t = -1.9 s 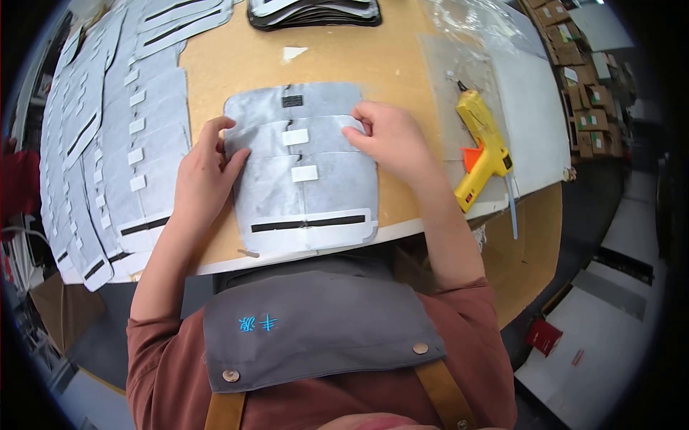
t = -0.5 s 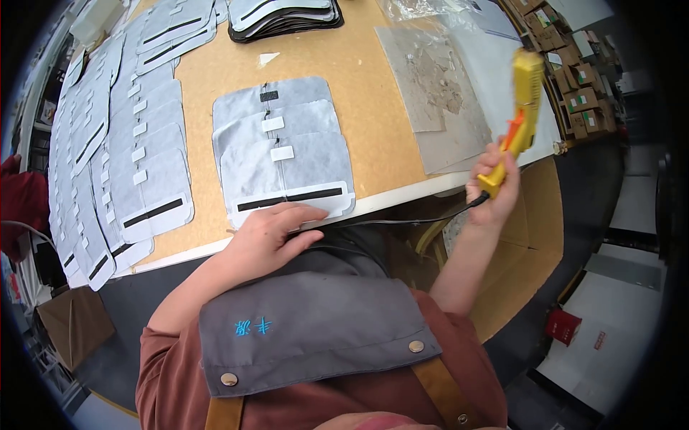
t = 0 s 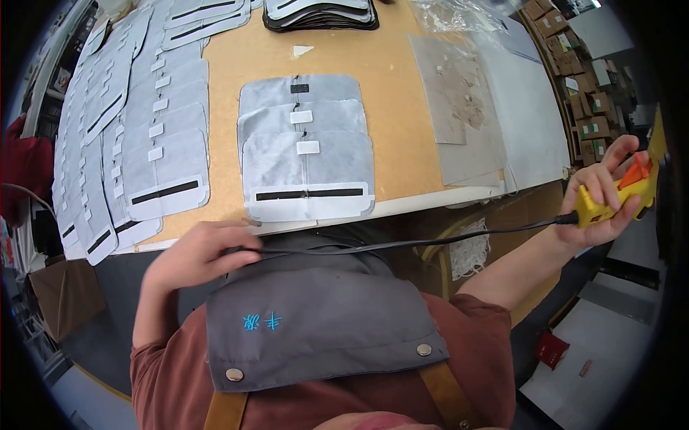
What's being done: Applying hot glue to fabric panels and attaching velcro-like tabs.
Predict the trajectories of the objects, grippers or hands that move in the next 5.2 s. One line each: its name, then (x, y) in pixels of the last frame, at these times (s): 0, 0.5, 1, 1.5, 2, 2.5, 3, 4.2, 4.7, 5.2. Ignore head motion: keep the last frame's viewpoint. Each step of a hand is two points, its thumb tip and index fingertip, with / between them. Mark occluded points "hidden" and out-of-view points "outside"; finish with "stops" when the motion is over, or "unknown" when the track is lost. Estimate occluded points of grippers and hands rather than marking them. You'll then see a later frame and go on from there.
yellow hot glue gun: (639, 191) (623, 195) (616, 226) (611, 210) (606, 213) (608, 216) (633, 254) (616, 225) (585, 187) (436, 133)
left hand: (257, 261)/(256, 250) (257, 239)/(256, 232) (403, 132)/(402, 95) (409, 157)/(430, 134) (420, 110)/(423, 105) (464, 230)/(467, 223) (432, 309)/(429, 303) (143, 356)/(143, 359) (185, 347)/(180, 354) (181, 293)/(175, 294)
right hand: (632, 204)/(637, 150) (612, 222)/(618, 179) (603, 238)/(613, 206) (597, 228)/(602, 190) (590, 237)/(594, 197) (591, 237)/(598, 200) (611, 273)/(625, 235) (596, 256)/(604, 211) (567, 243)/(563, 181) (445, 186)/(421, 139)

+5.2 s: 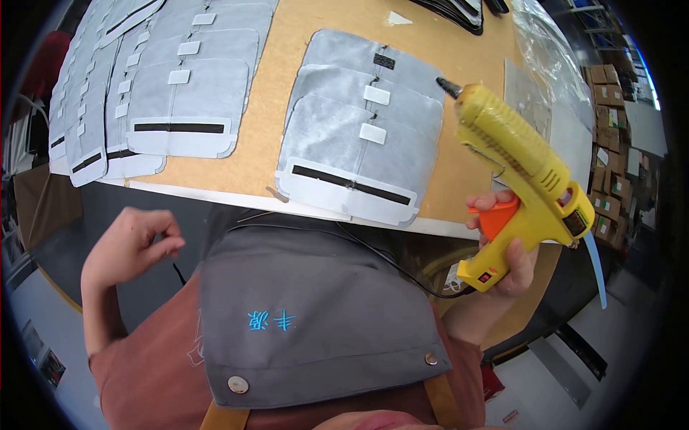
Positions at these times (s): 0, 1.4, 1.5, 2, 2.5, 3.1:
yellow hot glue gun: (527, 188) (488, 136) stops
left hand: (178, 245)/(170, 244) (318, 86)/(342, 69) stops
right hand: (521, 244)/(508, 183) (481, 176)/(479, 142) (481, 177)/(479, 144) (478, 177)/(478, 145) (480, 173)/(481, 144) (478, 168)/(479, 142)

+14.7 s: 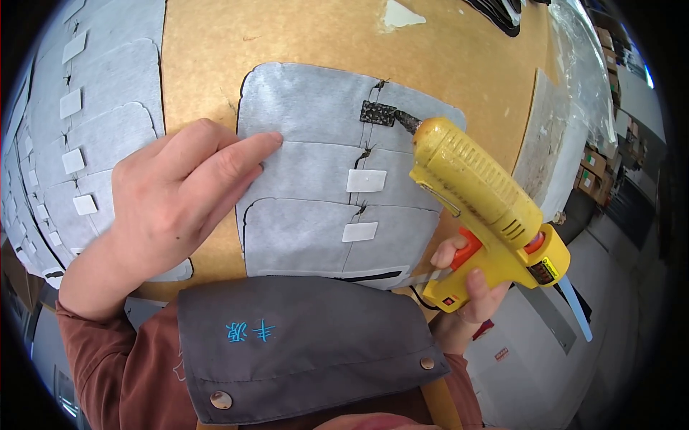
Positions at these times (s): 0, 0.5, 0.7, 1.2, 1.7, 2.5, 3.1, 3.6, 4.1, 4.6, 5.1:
yellow hot glue gun: (490, 219) (491, 219) (485, 223) (486, 224) (483, 221) (479, 223) (486, 227) (484, 217) (482, 223) (529, 217) (538, 204)
left hand: (235, 170)/(268, 139) (236, 170)/(270, 139) (237, 167)/(272, 136) (240, 166)/(273, 135) (239, 167)/(272, 136) (244, 167)/(278, 137) (239, 167)/(272, 137) (238, 170)/(270, 141) (242, 166)/(270, 139) (238, 157)/(264, 136) (231, 211)/(249, 141)
right hand: (477, 272)/(473, 224) (477, 272)/(471, 225) (475, 274)/(472, 225) (472, 275)/(475, 223) (474, 273)/(471, 220) (460, 281)/(467, 220) (474, 278)/(471, 224) (465, 277)/(467, 217) (470, 273)/(465, 224) (524, 244)/(512, 213) (539, 216)/(536, 195)

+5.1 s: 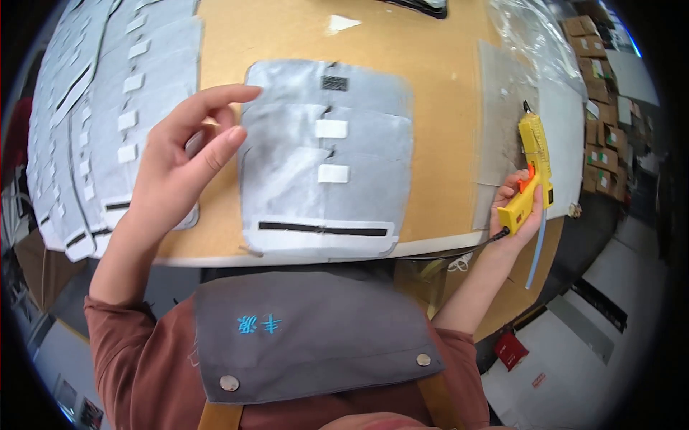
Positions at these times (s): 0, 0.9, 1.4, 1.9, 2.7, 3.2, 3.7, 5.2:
bunch of white tabs: hidden (283, 210) (295, 214) (302, 204) (313, 213) (281, 194) hidden hidden
single white rectangular tab: hidden hidden hidden hidden (346, 201) (358, 104) (342, 83) (341, 86)
left hand: (235, 140)/(251, 96) (279, 225)/(321, 133) (287, 220)/(340, 135) (295, 208)/(344, 140) (329, 206)/(335, 218) (295, 176)/(314, 188) (289, 97)/(304, 84) (294, 109)/(335, 83)
right hand: (539, 188)/(531, 167) (392, 248)/(410, 243) (333, 224)/(326, 215) (329, 229)/(327, 225) (356, 206)/(366, 203) (368, 111)/(374, 117) (350, 90)/(362, 103) (341, 133)/(354, 87)

